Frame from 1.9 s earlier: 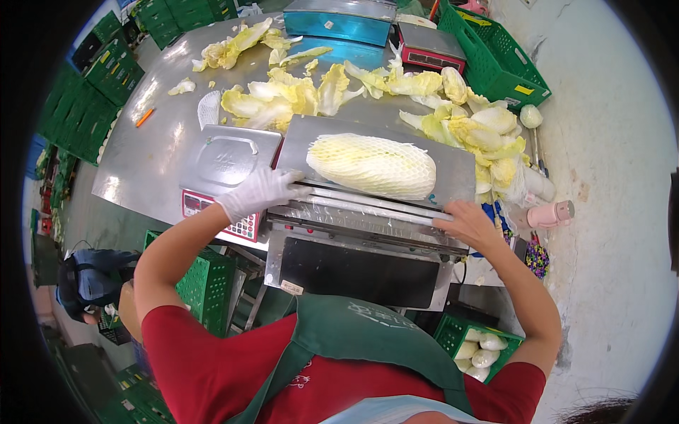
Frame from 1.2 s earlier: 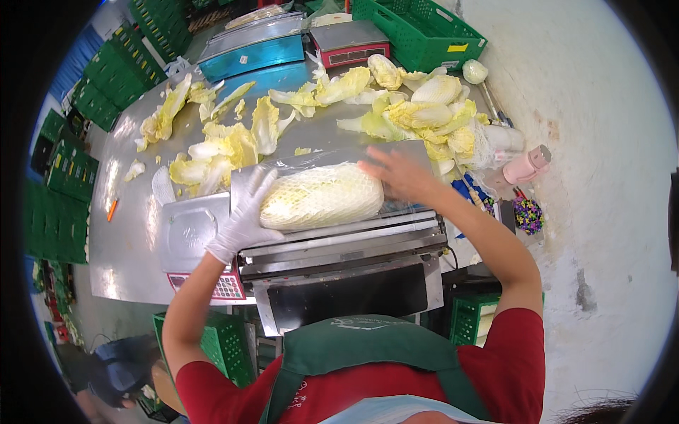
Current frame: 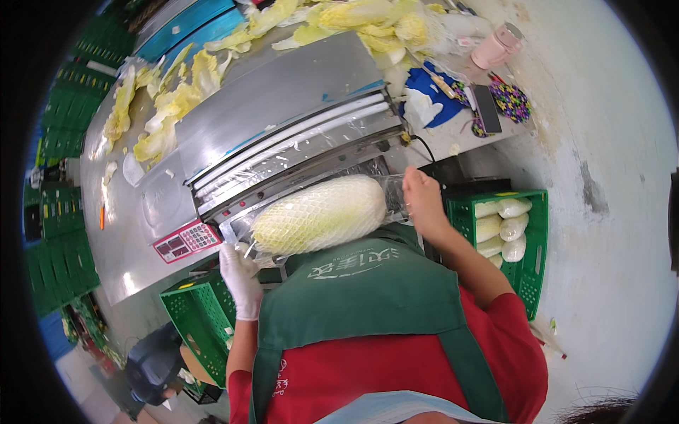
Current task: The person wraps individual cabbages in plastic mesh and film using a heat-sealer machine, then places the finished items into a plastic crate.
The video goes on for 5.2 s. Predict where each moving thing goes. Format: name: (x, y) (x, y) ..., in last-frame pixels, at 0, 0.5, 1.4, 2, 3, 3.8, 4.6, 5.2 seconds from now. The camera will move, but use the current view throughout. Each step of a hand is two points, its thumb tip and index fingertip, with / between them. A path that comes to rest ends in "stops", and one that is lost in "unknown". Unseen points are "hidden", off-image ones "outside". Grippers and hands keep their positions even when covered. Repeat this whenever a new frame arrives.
napa cabbage in white foam mesh: (319, 214) (334, 248) (408, 262) (507, 268) hidden hidden hidden hidden
napa cabbage in white foam mesh: hidden hidden hidden hidden (236, 375) (241, 345) (182, 342) (203, 272)
clear plastic wrapping film: (319, 214) (336, 248) (414, 268) (509, 270) hidden hidden hidden hidden
left hand: (223, 245)/(239, 249) (306, 245)/(317, 244) (405, 225)/(422, 228) (473, 249)/(467, 240) (248, 310)/(244, 302) (229, 343)/(231, 342) (179, 328)/(178, 313) (192, 247)/(209, 212)
right hand: (408, 170)/(406, 189) (370, 247)/(360, 223) (420, 295)/(438, 265) (516, 276)/(511, 268) (482, 219)/(488, 211) (355, 272)/(359, 255) (240, 303)/(234, 294) (237, 280)/(228, 213)

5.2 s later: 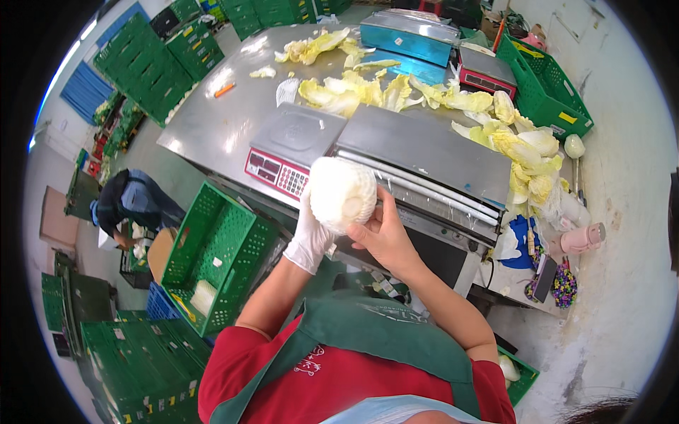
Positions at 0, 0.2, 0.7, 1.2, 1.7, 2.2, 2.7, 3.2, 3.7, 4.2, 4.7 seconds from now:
napa cabbage in white foam mesh: (343, 194) (348, 182) (297, 194) (258, 221) (252, 227) (285, 274) (293, 303) (250, 302) (213, 294) (212, 290) (238, 300)
left hand: (313, 178)/(345, 174) (317, 173)/(349, 166) (282, 186)/(309, 176) (289, 216)/(284, 198) (243, 217)/(265, 206) (273, 261)/(292, 247) (286, 287)/(302, 262) (247, 284)/(279, 269) (218, 279)/(233, 261) (210, 280)/(234, 262) (246, 297)/(263, 278)
right hand: (348, 224)/(370, 187) (353, 211)/(374, 172) (329, 181)/(341, 177) (295, 185)/(301, 185) (288, 235)/(291, 232) (328, 279)/(328, 271) (303, 255)/(308, 246) (288, 343)/(288, 334) (277, 328)/(276, 318) (281, 292)/(278, 261) (284, 310)/(282, 271)

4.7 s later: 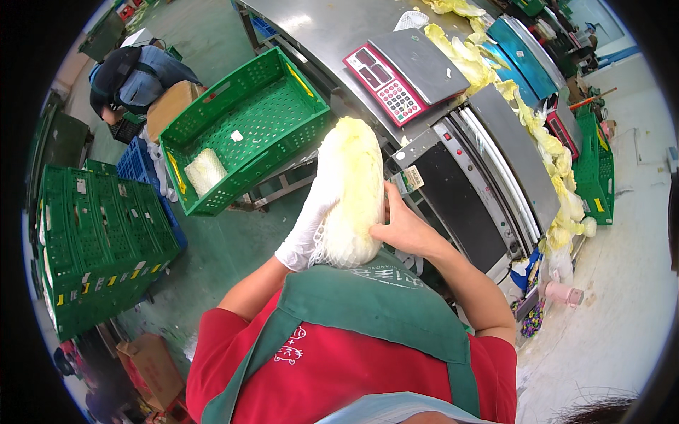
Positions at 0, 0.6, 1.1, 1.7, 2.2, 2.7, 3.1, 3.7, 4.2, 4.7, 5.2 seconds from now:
napa cabbage in white foam mesh: (350, 193) (339, 197) (340, 195) (335, 209) (304, 189) (288, 160) (299, 166) (344, 198) (350, 170) (369, 212) (373, 235)
outer cabbage leaf: hidden (425, 186) (371, 141) (350, 149) (459, 21) hidden hidden hidden hidden hidden hidden
left hand: (337, 192)/(347, 178) (318, 164)/(351, 167) (328, 170)/(357, 172) (328, 181)/(354, 183) (289, 154)/(313, 142) (319, 153)/(314, 137) (338, 161)/(329, 140) (332, 162)/(359, 157) (332, 172)/(280, 135) (353, 191)/(356, 115) (391, 187)/(403, 219)
right hand: (372, 226)/(376, 182) (433, 213)/(411, 186) (386, 168)/(389, 123) (372, 155)/(362, 136) (473, 9)/outside (327, 196)/(326, 176) (343, 183)/(351, 178) (366, 117)/(373, 119) (403, 203)/(366, 178) (389, 223)/(379, 190) (520, 238)/(519, 234)

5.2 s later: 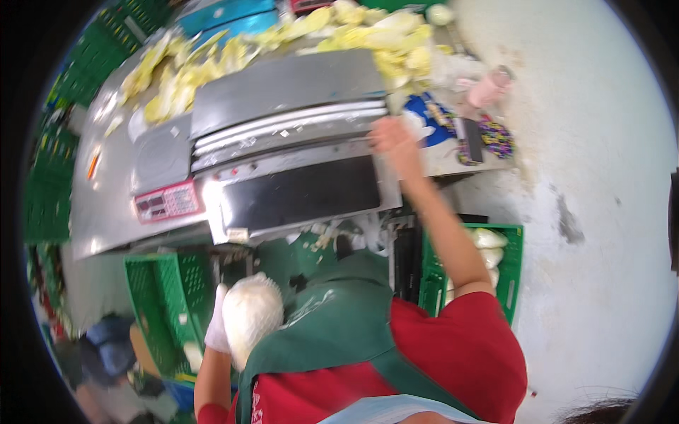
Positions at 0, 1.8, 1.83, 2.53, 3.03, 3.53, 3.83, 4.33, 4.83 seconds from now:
napa cabbage in white foam mesh: (253, 316) (230, 357) (231, 357) (236, 355) (231, 354) (232, 358) stops
curved knife with wooden handle: hidden (233, 336) (234, 338) (249, 336) (237, 332) (242, 314) (241, 334) (248, 326) (249, 334)
left hand: (221, 278)/(261, 274) (220, 337)/(223, 324) (220, 337)/(224, 323) (216, 337)/(223, 321) (235, 338)/(232, 326) (230, 342)/(230, 327) (235, 340)/(235, 323) stops
right hand: (373, 134)/(370, 130) (253, 329)/(251, 323) (254, 330)/(252, 324) (272, 331)/(275, 322) (265, 325)/(263, 321) (268, 315)/(267, 313) (265, 325)/(266, 322) (275, 317)/(272, 315) (274, 325)/(276, 322)

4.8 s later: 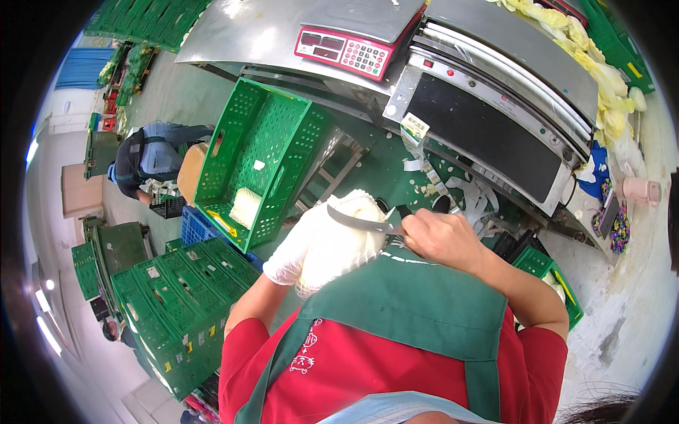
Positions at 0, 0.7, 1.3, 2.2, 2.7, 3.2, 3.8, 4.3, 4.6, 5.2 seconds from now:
napa cabbage in white foam mesh: (341, 242) (345, 244) (361, 227) (447, 210) (462, 205) (450, 213) (446, 196) (534, 65) (534, 49) (530, 49)
curved knife with wooden handle: (376, 226) (378, 208) (440, 176) hidden hidden hidden hidden hidden hidden hidden
left hand: (353, 227)/(363, 211) (366, 236)/(372, 214) (354, 180)/(384, 188) (458, 157)/(473, 176) (484, 195)/(479, 191) (457, 161)/(474, 175) (403, 171)/(418, 174) (512, 14)/(507, 9) outside/(511, 5) (440, 27)/(457, 16)
right hand: (410, 234)/(419, 232) (415, 225)/(418, 222) (424, 215)/(431, 212) (540, 182)/(535, 174) (520, 205)/(525, 202) (510, 182)/(505, 159) (504, 194)/(494, 167) (590, 77)/(575, 69) (576, 66)/(573, 59) (589, 115)/(592, 94)

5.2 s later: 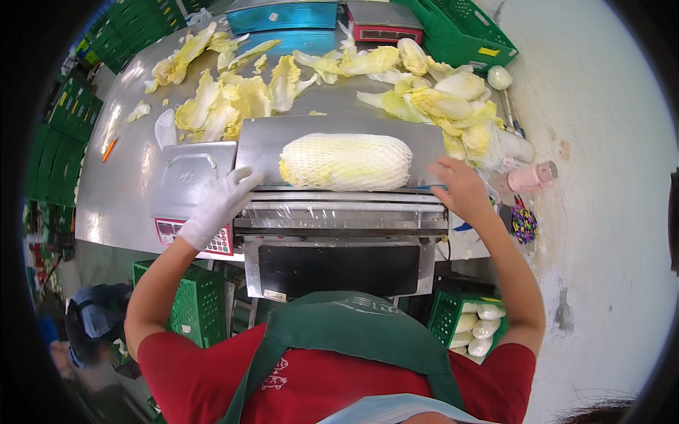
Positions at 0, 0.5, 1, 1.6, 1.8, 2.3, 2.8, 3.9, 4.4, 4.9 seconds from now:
napa cabbage in white foam mesh: (346, 162) (346, 162) (346, 162) (349, 156) (349, 159) (345, 157) (344, 155) (343, 141) (345, 144) (347, 148)
clear plastic wrapping film: (339, 215) (344, 211) (336, 179) (349, 198) stops
left hand: (252, 194)/(261, 172) (264, 213)/(272, 205) (258, 168)/(259, 144) (362, 180)/(366, 171) (341, 179)/(337, 169) (371, 182)/(382, 152) (339, 162)/(350, 134) (352, 155)/(352, 111) (353, 159)/(354, 112) (343, 157)/(342, 121)
right hand: (434, 188)/(431, 167) (429, 216)/(428, 216) (413, 175)/(417, 173) (382, 213)/(384, 207) (402, 179)/(404, 174) (367, 207)/(362, 195) (398, 176)/(394, 151) (396, 134)/(392, 125) (396, 127)/(395, 123) (412, 150)/(405, 130)

